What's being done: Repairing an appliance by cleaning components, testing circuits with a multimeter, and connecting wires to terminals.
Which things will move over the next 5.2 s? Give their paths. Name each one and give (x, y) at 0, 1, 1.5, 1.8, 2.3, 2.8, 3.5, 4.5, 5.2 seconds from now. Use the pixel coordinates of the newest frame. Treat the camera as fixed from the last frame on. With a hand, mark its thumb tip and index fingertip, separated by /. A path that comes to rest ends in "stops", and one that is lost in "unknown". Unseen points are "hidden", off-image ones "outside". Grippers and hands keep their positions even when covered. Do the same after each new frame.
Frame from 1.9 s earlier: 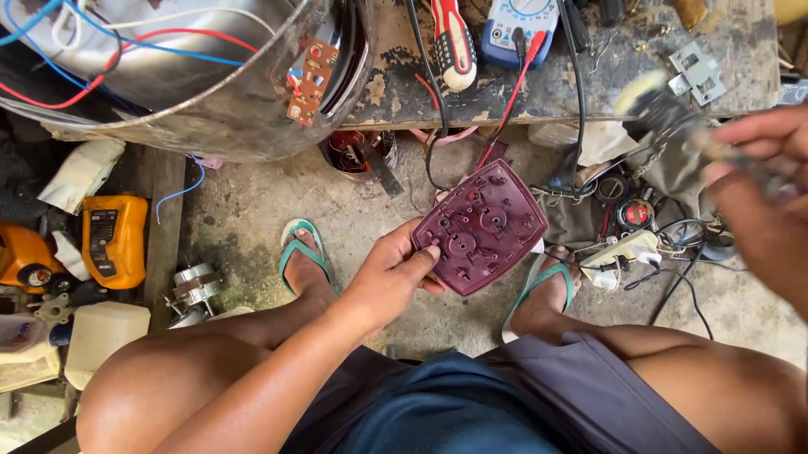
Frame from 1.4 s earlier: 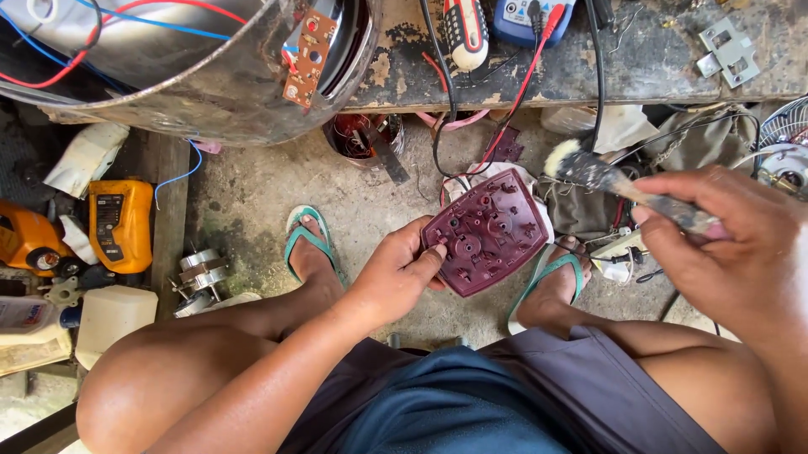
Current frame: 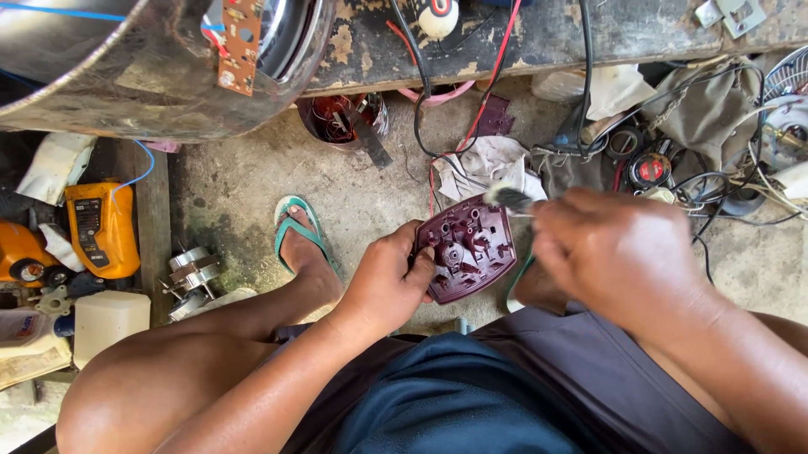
maroon plastic control panel: (465, 248) (467, 243) (468, 243) (464, 245) (460, 243) (460, 241) (462, 239) (458, 236) (465, 231)
small dark paintbrush: (537, 209) (708, 15) outside outside outside outside outside outside hidden
black power cord: (588, 50) (588, 50) (588, 50) (588, 50) outside outside outside (648, 70) (648, 70)
left hand: (425, 254)/(437, 244) (426, 253)/(438, 227) (429, 250)/(437, 229) (426, 251)/(435, 234) (423, 250)/(430, 232) (423, 248)/(431, 230) (426, 245)/(432, 233) (424, 242)/(428, 230) (423, 233)/(439, 214)
right hand: (540, 225)/(545, 219) outside outside outside outside outside outside outside outside

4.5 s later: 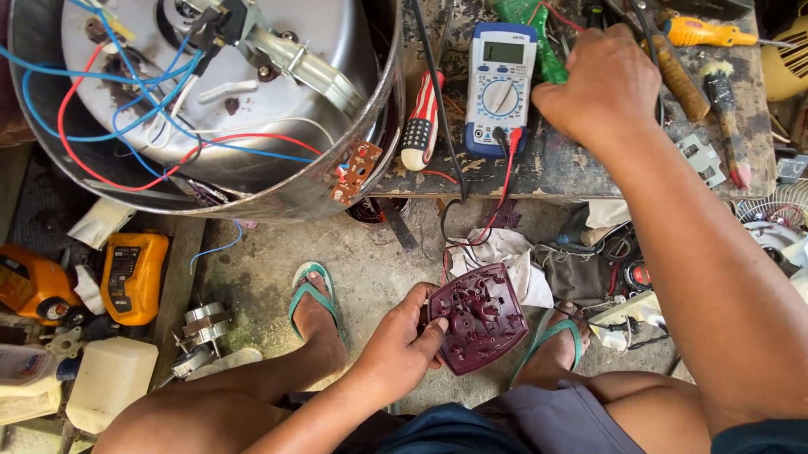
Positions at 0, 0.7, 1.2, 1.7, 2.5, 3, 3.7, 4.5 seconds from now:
maroon plastic control panel: (476, 318) (483, 314) (481, 324) (470, 324) (469, 344) (466, 342) (466, 328) (460, 317)
green and red paintbrush: (540, 44) (731, 53) (680, 166) (646, 242) (543, 334) (558, 309) (545, 293) (548, 323)
left hand: (446, 320)/(450, 309) (447, 312)/(460, 297) (445, 321)/(458, 303) (440, 322)/(459, 305) (443, 327)/(458, 318) (441, 326)/(450, 326) (439, 321)/(450, 321) (431, 313)/(429, 331)
right hand: (548, 92)/(574, 69) (734, 51)/(721, 52) unknown

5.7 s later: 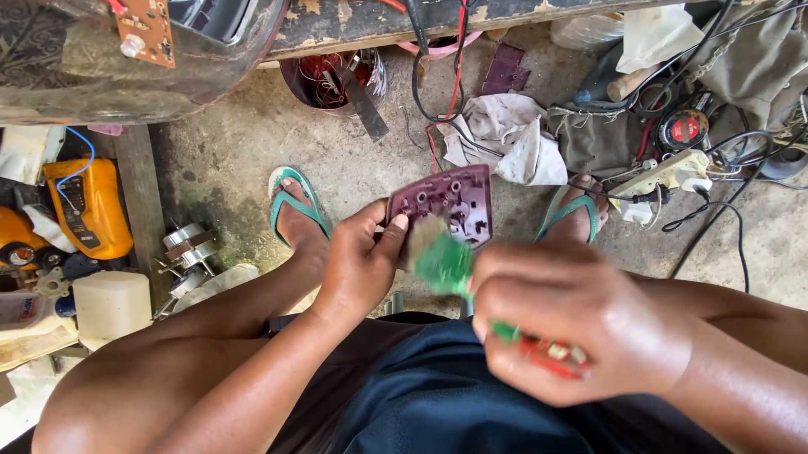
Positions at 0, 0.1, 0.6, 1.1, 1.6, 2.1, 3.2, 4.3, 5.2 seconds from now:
maroon plastic control panel: (442, 211) (437, 208) (443, 203) (458, 218) (448, 225) (428, 239) (413, 225) (401, 211) (403, 217)
green and red paintbrush: (480, 296) (478, 314) (588, 203) (559, 232) (532, 266) (557, 206) (590, 170) (522, 273) (530, 246)
left hand: (406, 214)/(421, 208) (401, 209)/(417, 209) (396, 205)/(409, 187) (395, 201)/(381, 160) (431, 253)/(429, 178) (360, 196)/(412, 200) (328, 189)/(398, 187) (312, 179)/(375, 173) (319, 183)/(377, 179)
right hand: (479, 321)/(494, 342) (486, 330)/(498, 352) (542, 205)/(546, 177) (507, 234)/(514, 199) (469, 312)/(443, 282) (528, 239)/(540, 212) (579, 181)/(575, 157) (500, 274)/(497, 267) (508, 254)/(514, 240)

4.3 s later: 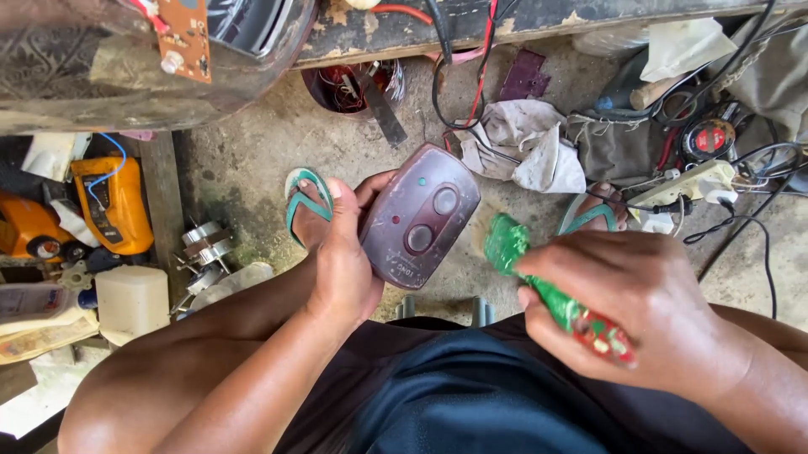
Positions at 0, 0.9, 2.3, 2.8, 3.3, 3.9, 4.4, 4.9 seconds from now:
maroon plastic control panel: (420, 217) (422, 223) (419, 224) (421, 225) (409, 219) (422, 243) (426, 232) (460, 233)
green and red paintbrush: (545, 285) (555, 258) (617, 227) (607, 201) (470, 380) (504, 302) (555, 269) (565, 292)
left hand: (333, 184)/(395, 179) (340, 188)/(397, 184) (336, 188)/(393, 183) (342, 187)/(400, 186) (321, 184)/(382, 181) (333, 196)/(426, 197) (342, 193)/(419, 188) (407, 226)/(446, 197)
right hand: (522, 286)/(520, 278) (532, 266)/(538, 251) (587, 236)/(579, 224) (573, 222)/(589, 186) (480, 430)/(466, 400) (493, 337)/(494, 320) (519, 300)/(517, 292) (453, 321)/(470, 274)

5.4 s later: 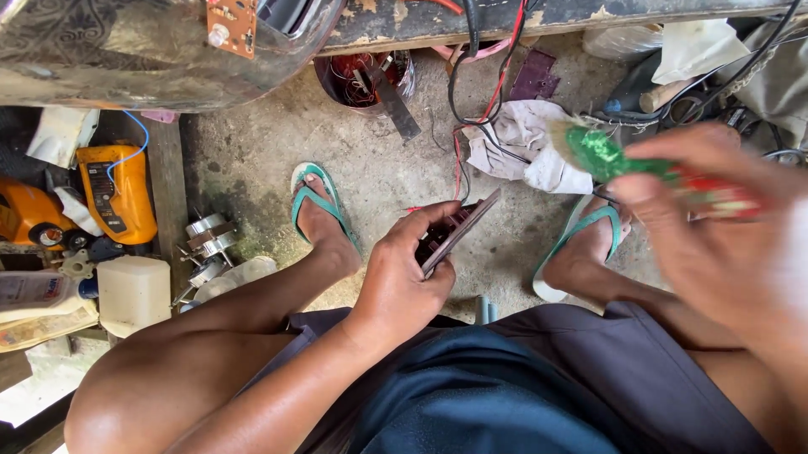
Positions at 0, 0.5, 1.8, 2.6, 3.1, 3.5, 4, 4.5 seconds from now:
maroon plastic control panel: (456, 232) (464, 230) (456, 229) (419, 179) (413, 179) (410, 179) (464, 208) (507, 221)
green and red paintbrush: (650, 170) (650, 183) (694, 198) (572, 304) (601, 298) (604, 293) (602, 259) (650, 189)
left hand: (441, 263)/(454, 205) (444, 268)/(413, 162) (447, 269)/(452, 208) (371, 185)/(383, 161) (386, 196)/(378, 154) (376, 186)/(370, 169) (415, 201)/(426, 208) (430, 241)/(462, 209)
right hand: (622, 177)/(632, 155) (611, 167)/(618, 171) (721, 180)/(730, 168) (541, 311)/(544, 295) (564, 300)/(574, 280) (560, 276)/(579, 287) (525, 267)/(497, 238) (568, 175)/(562, 171)

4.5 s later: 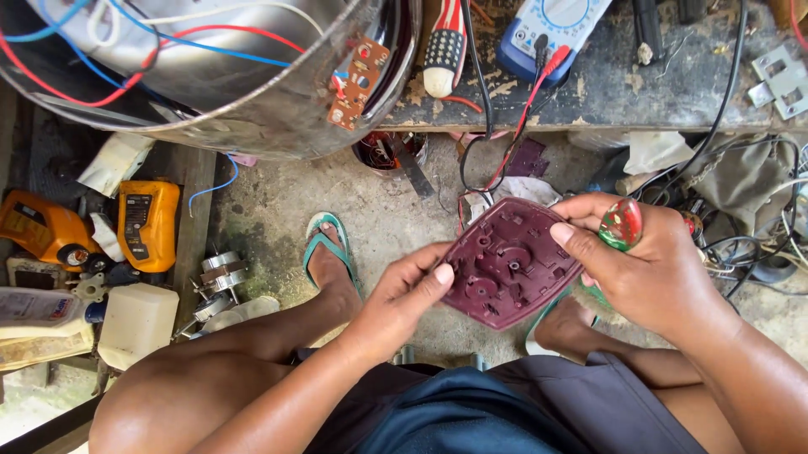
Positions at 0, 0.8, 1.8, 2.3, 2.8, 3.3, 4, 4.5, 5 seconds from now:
maroon plastic control panel: (510, 262) (416, 232) (383, 208) (381, 207) (405, 203) (408, 203) (395, 205) (399, 227) (375, 249)
green and red paintbrush: (616, 240) outside (676, 60) stops
small brown circuit board: (357, 82) (357, 82) (362, 82) (365, 80) (347, 110) stops
left hand: (450, 272)/(475, 251) (368, 220)/(408, 217) (330, 191)/(373, 188) (324, 191)/(367, 199) (340, 187)/(372, 196) (369, 189)/(373, 164) (361, 189)/(363, 176) (352, 206)/(382, 228) (316, 249)/(370, 222)
right hand: (558, 230)/(553, 228) outside (371, 87)/(385, 105) (371, 74)/(368, 89) (765, 46)/(765, 29) outside (608, 271)/(582, 267) (592, 252)/(579, 250) (623, 217)/(603, 184)

